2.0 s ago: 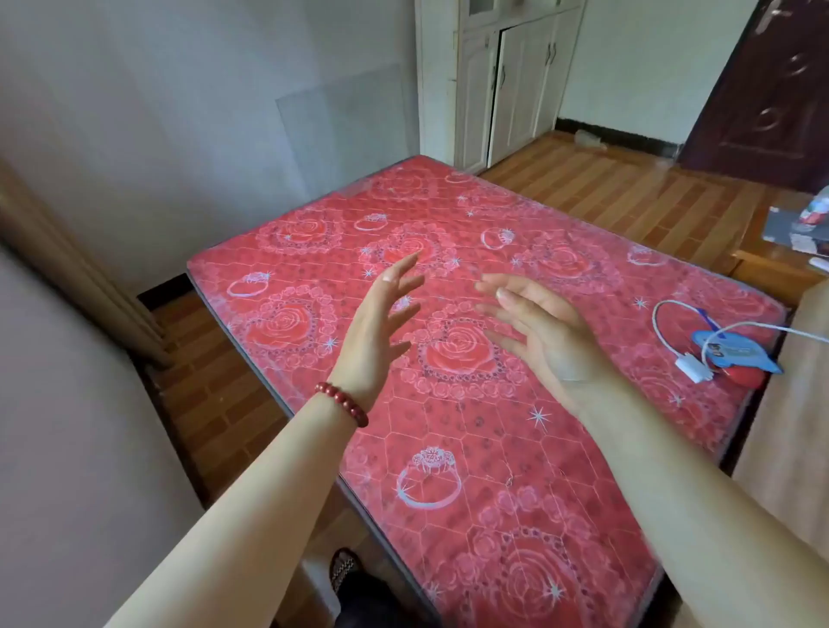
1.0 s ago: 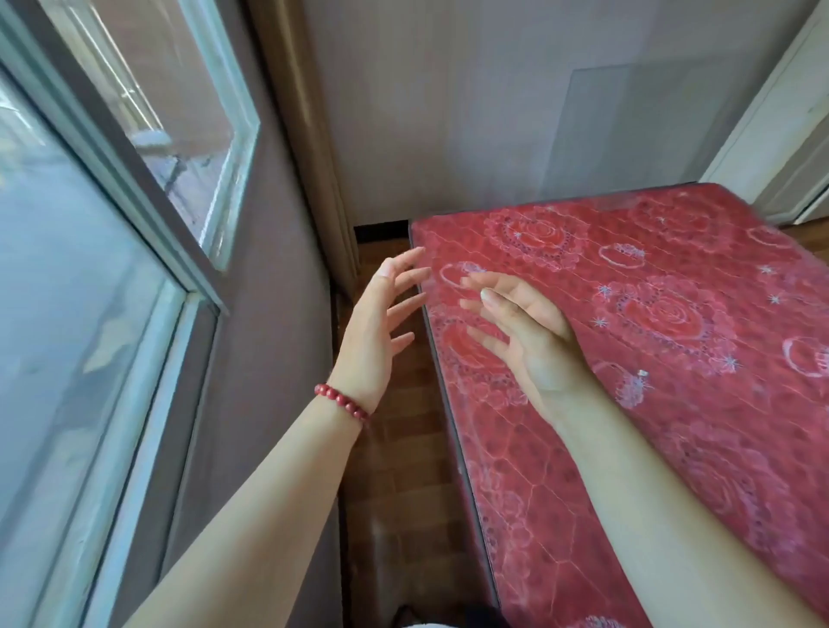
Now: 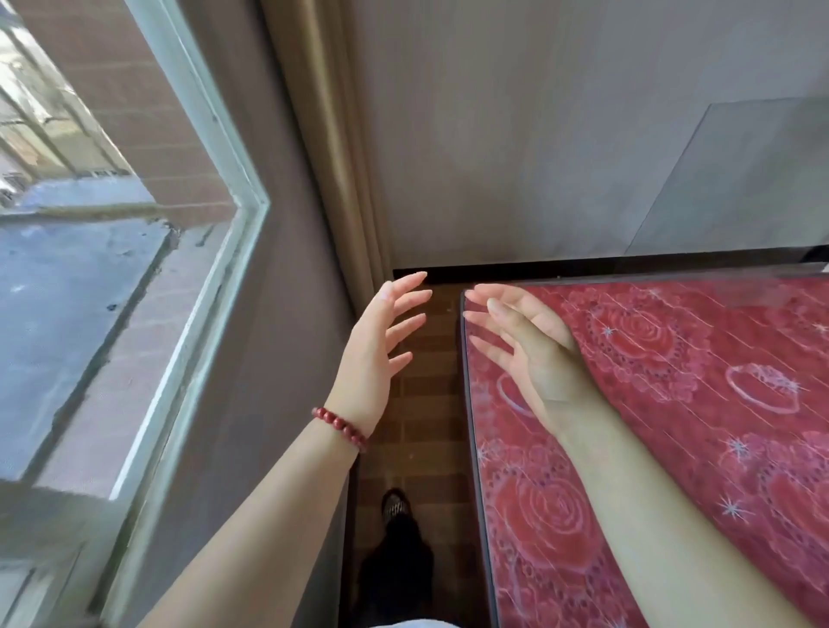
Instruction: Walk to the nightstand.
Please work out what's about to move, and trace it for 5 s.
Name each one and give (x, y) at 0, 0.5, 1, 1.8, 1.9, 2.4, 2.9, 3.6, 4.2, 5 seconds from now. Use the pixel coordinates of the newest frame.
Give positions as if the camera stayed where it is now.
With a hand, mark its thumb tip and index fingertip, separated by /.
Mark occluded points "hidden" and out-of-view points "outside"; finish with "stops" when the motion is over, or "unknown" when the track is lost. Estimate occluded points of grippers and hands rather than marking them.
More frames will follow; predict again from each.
left hand: (396, 281)/(435, 269) (400, 109)/(430, 115) (431, 27)/(454, 40) (494, 7)/(510, 16) (502, 9)/(517, 16) (591, 15)/(602, 27) (757, 13)/(768, 30) outside outside outside
right hand: (487, 303)/(474, 291) (449, 133)/(441, 129) (470, 59)/(465, 53) (512, 12)/(512, 20) (518, 11)/(518, 18) (602, 26)/(602, 31) (763, 27)/(765, 25) outside outside outside

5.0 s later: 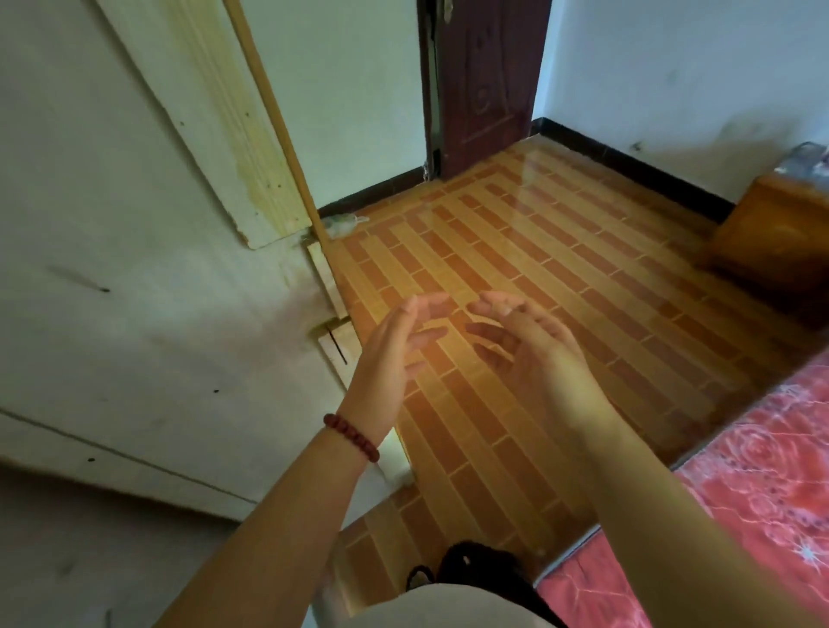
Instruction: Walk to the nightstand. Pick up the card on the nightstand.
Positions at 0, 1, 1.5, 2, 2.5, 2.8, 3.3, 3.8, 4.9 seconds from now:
left hand: (415, 289)/(461, 290) (711, 51)/(739, 67) outside/(809, 6) outside outside outside outside outside outside
right hand: (496, 305)/(478, 300) (764, 76)/(749, 81) (822, 15)/(813, 16) outside outside outside outside outside outside

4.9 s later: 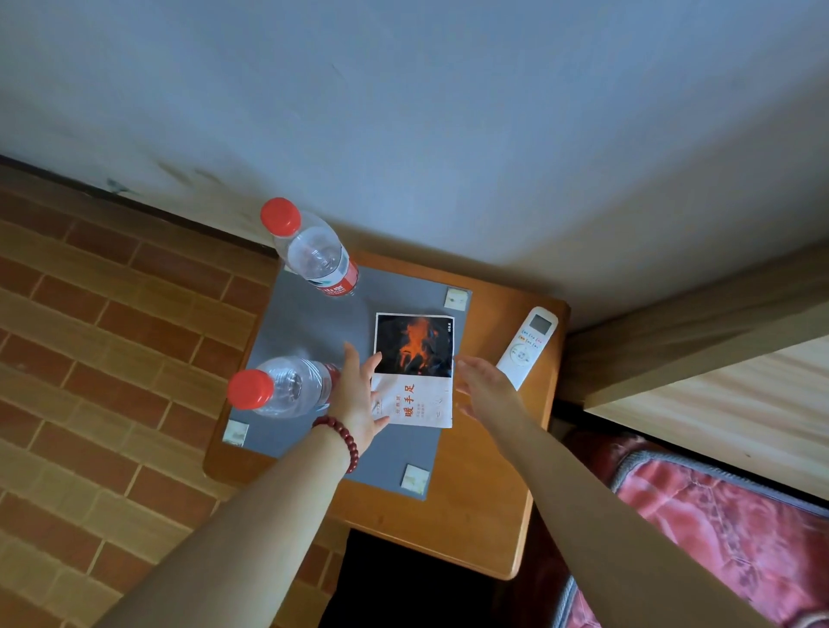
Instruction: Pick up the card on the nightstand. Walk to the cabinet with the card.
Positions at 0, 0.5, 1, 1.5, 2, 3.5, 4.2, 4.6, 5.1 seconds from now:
black and white card with flame picture: (413, 370) (421, 372) (421, 378) (445, 356) (461, 260) hidden hidden hidden hidden
left hand: (354, 342)/(381, 349) (359, 345)/(384, 356) (367, 356)/(385, 373) (404, 354)/(415, 360) (369, 304)/(377, 262) unknown
right hand: (457, 359)/(455, 359) (461, 375)/(458, 365) (470, 393)/(467, 368) (503, 384)/(495, 346) (577, 350)/(589, 249) unknown

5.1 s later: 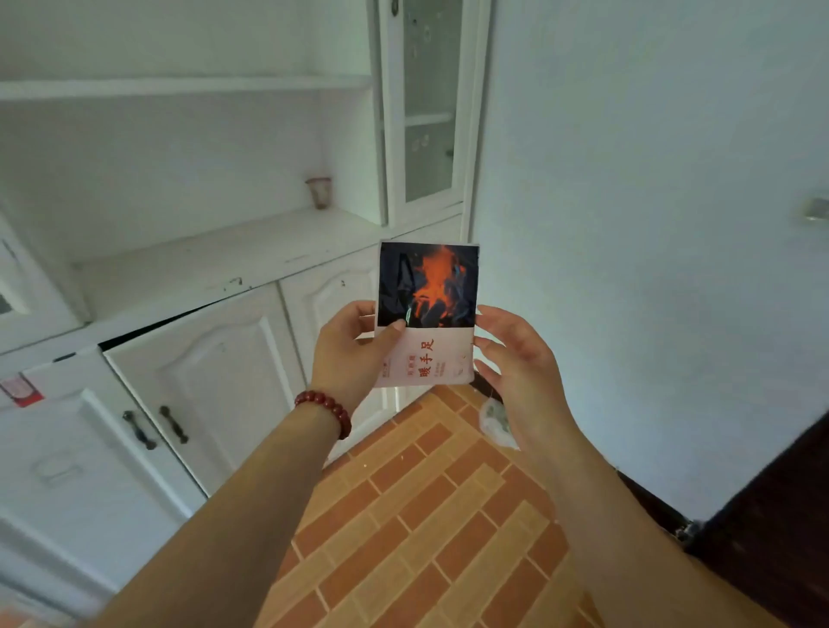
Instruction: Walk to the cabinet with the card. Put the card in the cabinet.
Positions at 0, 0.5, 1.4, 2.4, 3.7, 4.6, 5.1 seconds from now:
black and white card with flame picture: (427, 315) (365, 239) (344, 126) (332, 45) (336, 65) (314, 66) (313, 66)
left hand: (398, 317)/(391, 316) (345, 243)/(338, 243) (331, 125)/(322, 126) (325, 38)/(309, 31) (345, 72)/(337, 52) (315, 69)/(309, 58) (312, 69)/(304, 61)
right hand: (478, 341)/(474, 310) (404, 257)/(394, 235) (372, 143)/(363, 124) (358, 61)/(351, 42) (355, 51)/(348, 31) (337, 33)/(329, 14) (335, 32)/(327, 13)

